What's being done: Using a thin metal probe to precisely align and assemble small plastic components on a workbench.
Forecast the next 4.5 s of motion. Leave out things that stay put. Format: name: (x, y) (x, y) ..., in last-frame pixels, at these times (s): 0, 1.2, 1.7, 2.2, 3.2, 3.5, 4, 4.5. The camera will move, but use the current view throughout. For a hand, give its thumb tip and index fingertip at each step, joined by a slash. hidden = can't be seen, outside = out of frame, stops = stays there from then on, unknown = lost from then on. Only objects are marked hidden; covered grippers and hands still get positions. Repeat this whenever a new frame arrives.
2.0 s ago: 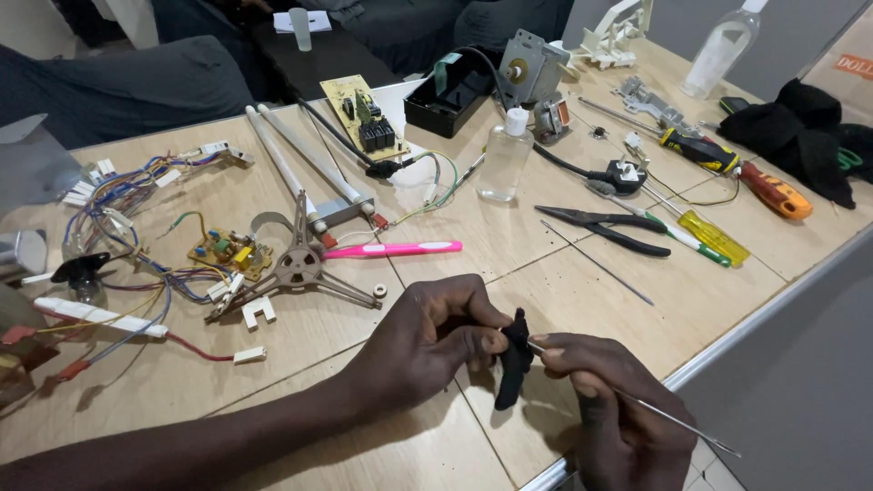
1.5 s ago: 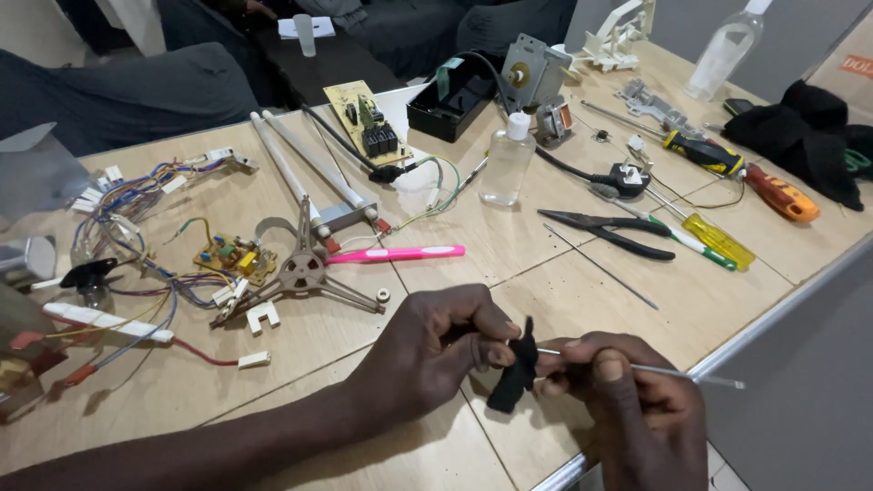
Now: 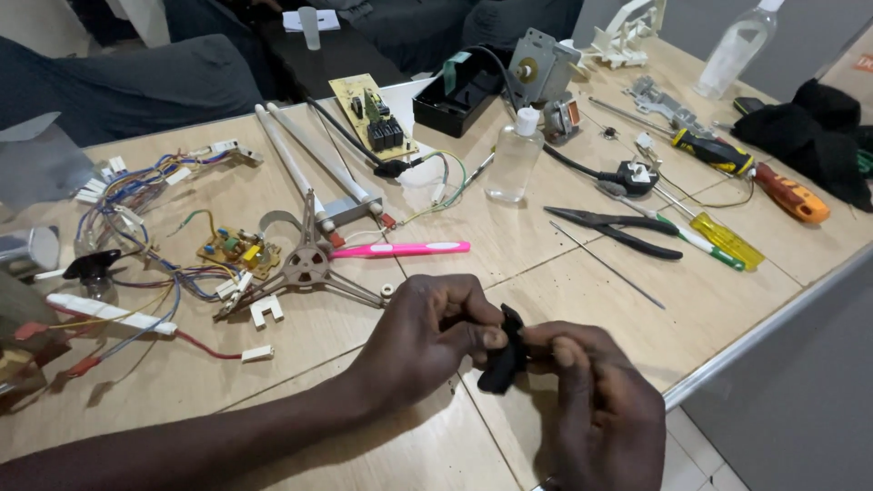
small black cloth: (505, 355) (509, 329) (547, 322) (523, 321) (510, 316) (511, 323) stops
long metal needle probe: hidden (619, 326) (657, 335) (648, 345) (635, 365) (637, 375) (631, 373) (625, 385)
left hand: (500, 336)/(499, 334) (505, 323)/(496, 310) (504, 327)/(494, 301) (510, 328)/(509, 305) (511, 318)/(499, 296) (511, 325)/(503, 306) (510, 318)/(515, 307) (510, 318)/(507, 302)
right hand: (570, 339)/(527, 342) (587, 311)/(545, 307) (643, 319)/(601, 312) (606, 332)/(570, 316) (587, 337)/(555, 327) (585, 341)/(552, 328) (582, 348)/(551, 335) (575, 349)/(546, 335)

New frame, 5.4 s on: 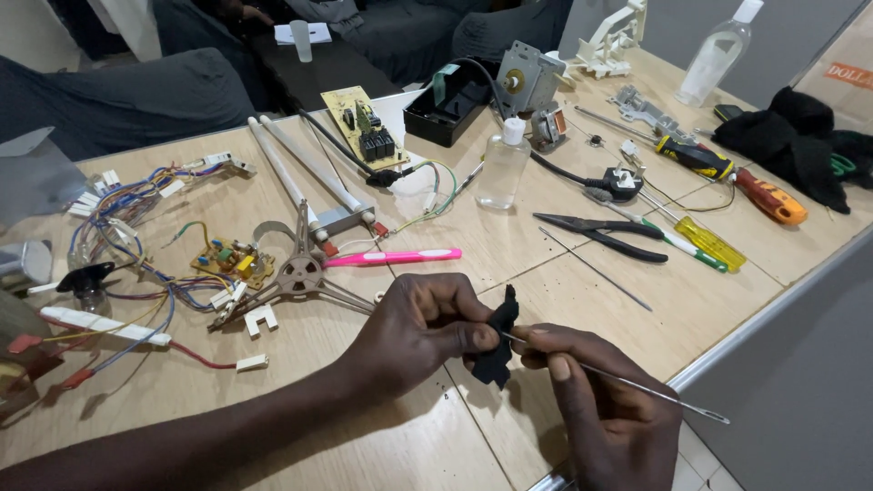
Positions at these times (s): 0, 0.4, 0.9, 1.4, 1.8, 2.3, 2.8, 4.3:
small black cloth: (496, 341) (498, 355) (503, 348) (507, 369) (505, 355) (498, 362) (505, 347) (503, 325)
long metal needle probe: (615, 378) (617, 361) (622, 404) (623, 368) (618, 409) (619, 372) (621, 379) (528, 336)
left hand: (501, 338)/(490, 334) (503, 355)/(502, 345) (501, 347)/(487, 332) (506, 365)/(494, 350) (503, 355)/(483, 342) (495, 352)/(486, 343) (501, 343)/(498, 327) (497, 320)/(495, 309)
right hand: (557, 355)/(534, 337) (559, 347)/(534, 354) (564, 363)/(535, 348) (574, 359)/(546, 349) (552, 364)/(523, 356) (566, 358)/(540, 352) (555, 356)/(550, 351) (555, 349)/(544, 346)

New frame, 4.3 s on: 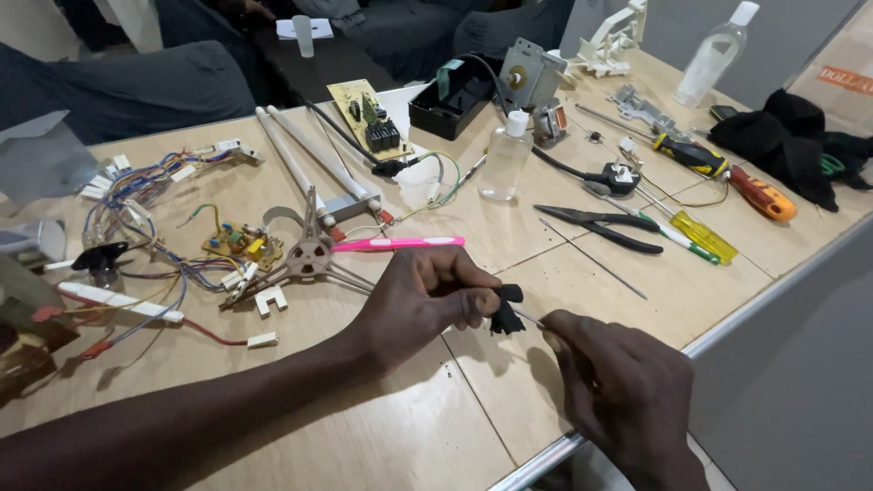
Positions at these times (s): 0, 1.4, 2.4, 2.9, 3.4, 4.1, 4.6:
small black cloth: (506, 308) (498, 316) (512, 308) (506, 319) (500, 323) (504, 326) (516, 320)
long metal needle probe: (531, 319) (532, 331) (534, 326) (532, 335) stops
left hand: (501, 303)/(499, 294) (500, 299)/(500, 294) (497, 298)/(513, 283) (499, 306)/(500, 295) stops
right hand: (556, 332)/(545, 329) (550, 350)/(541, 348) (555, 346)/(543, 347) (553, 351)/(543, 352) stops

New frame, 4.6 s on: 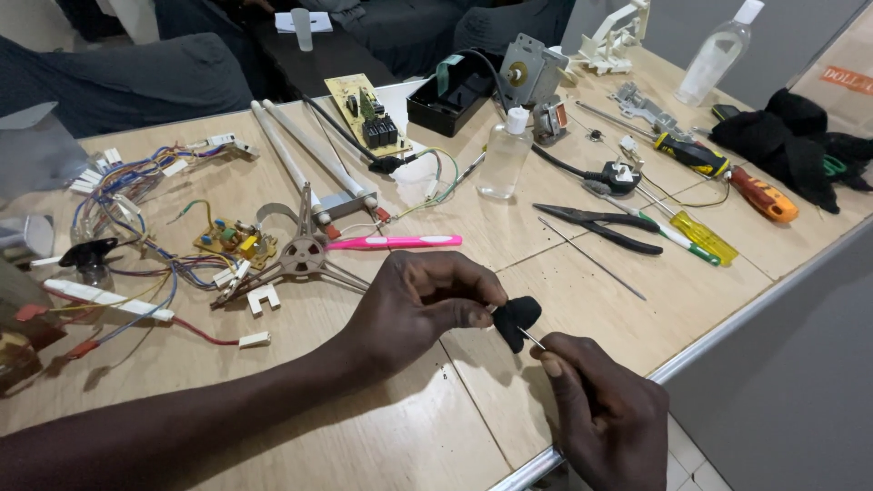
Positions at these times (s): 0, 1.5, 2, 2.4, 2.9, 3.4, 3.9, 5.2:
small black cloth: (516, 321) (521, 316) (526, 315) (515, 323) (480, 269) (489, 283) (500, 303) (500, 286)
long metal needle probe: (535, 341) (563, 345) (566, 346) (544, 343) (524, 348) (530, 296) hidden hidden
small white plastic roller: (492, 308) (485, 282) (485, 286) (491, 314) hidden hidden hidden hidden
left hand: (495, 316)/(502, 300) (492, 299)/(488, 274) (489, 296)/(491, 275) (496, 320)/(520, 291) (472, 283)/(483, 261) (482, 283)/(456, 299) (507, 299)/(476, 325) (500, 301)/(505, 288)
right hand: (551, 357)/(541, 357) (574, 357)/(559, 353) (575, 353)/(558, 351) (557, 353)/(544, 355) (556, 369)/(541, 372) (544, 310)/(535, 296) (552, 312)/(546, 298) (513, 305)/(510, 301)

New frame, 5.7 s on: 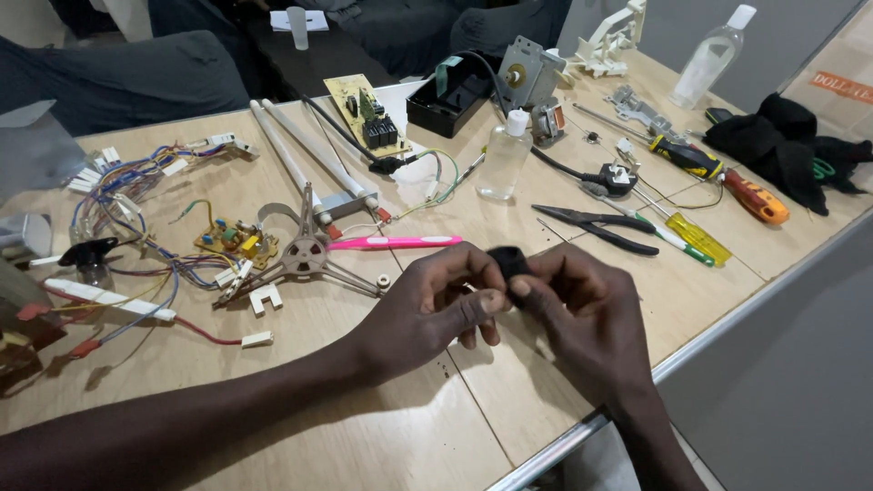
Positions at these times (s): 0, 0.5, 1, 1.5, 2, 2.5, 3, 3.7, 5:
small black cloth: (509, 269) (514, 305) (500, 297) (505, 286) (516, 309) (502, 304) (514, 269) (510, 348) (549, 277)
left hand: (506, 300)/(500, 296) (509, 308)/(489, 307) (500, 297)/(487, 292) (492, 285)/(491, 283) (501, 294)/(507, 303) (493, 277)/(488, 291) (494, 288)/(480, 289) (504, 317)/(503, 310) (490, 296)/(493, 281)
right hand: (512, 280)/(519, 293) (512, 283)/(514, 322) (501, 306)/(492, 308) (515, 288)/(495, 293) (514, 291)/(520, 313) (511, 293)/(508, 305) (536, 287)/(511, 258) (506, 310)/(514, 330) (562, 265)/(540, 285)

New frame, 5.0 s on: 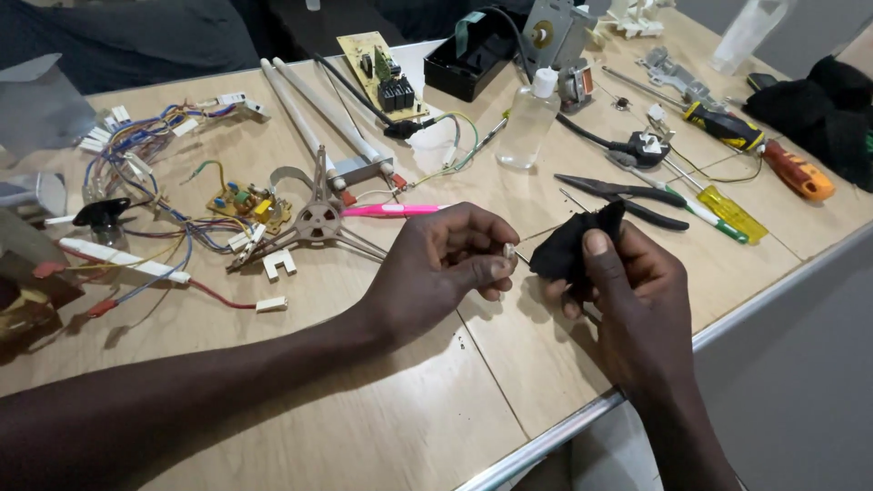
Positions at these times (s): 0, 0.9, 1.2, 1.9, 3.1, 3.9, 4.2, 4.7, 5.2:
small black cloth: (573, 245) (532, 269) (517, 268) (500, 251) (507, 271) (514, 281) (514, 288) (518, 295) (520, 282)
long metal needle probe: hidden hidden hidden (531, 262) (530, 278) (531, 293) stops
left hand: (509, 263)/(513, 249) (516, 265)/(527, 255) (512, 247)/(533, 234) (501, 243)/(512, 229) (511, 266)/(530, 248) (521, 280)/(530, 267) (524, 287)/(533, 272) (519, 289)/(541, 279) (524, 280)/(530, 270)
right hand: (588, 233)/(562, 254) (537, 280)/(534, 268) (528, 271)/(526, 268) (533, 293)/(540, 270) (544, 301)/(531, 289) (544, 308)/(527, 296) (544, 314)/(531, 300) (542, 320)/(530, 310) (543, 311)/(525, 306)

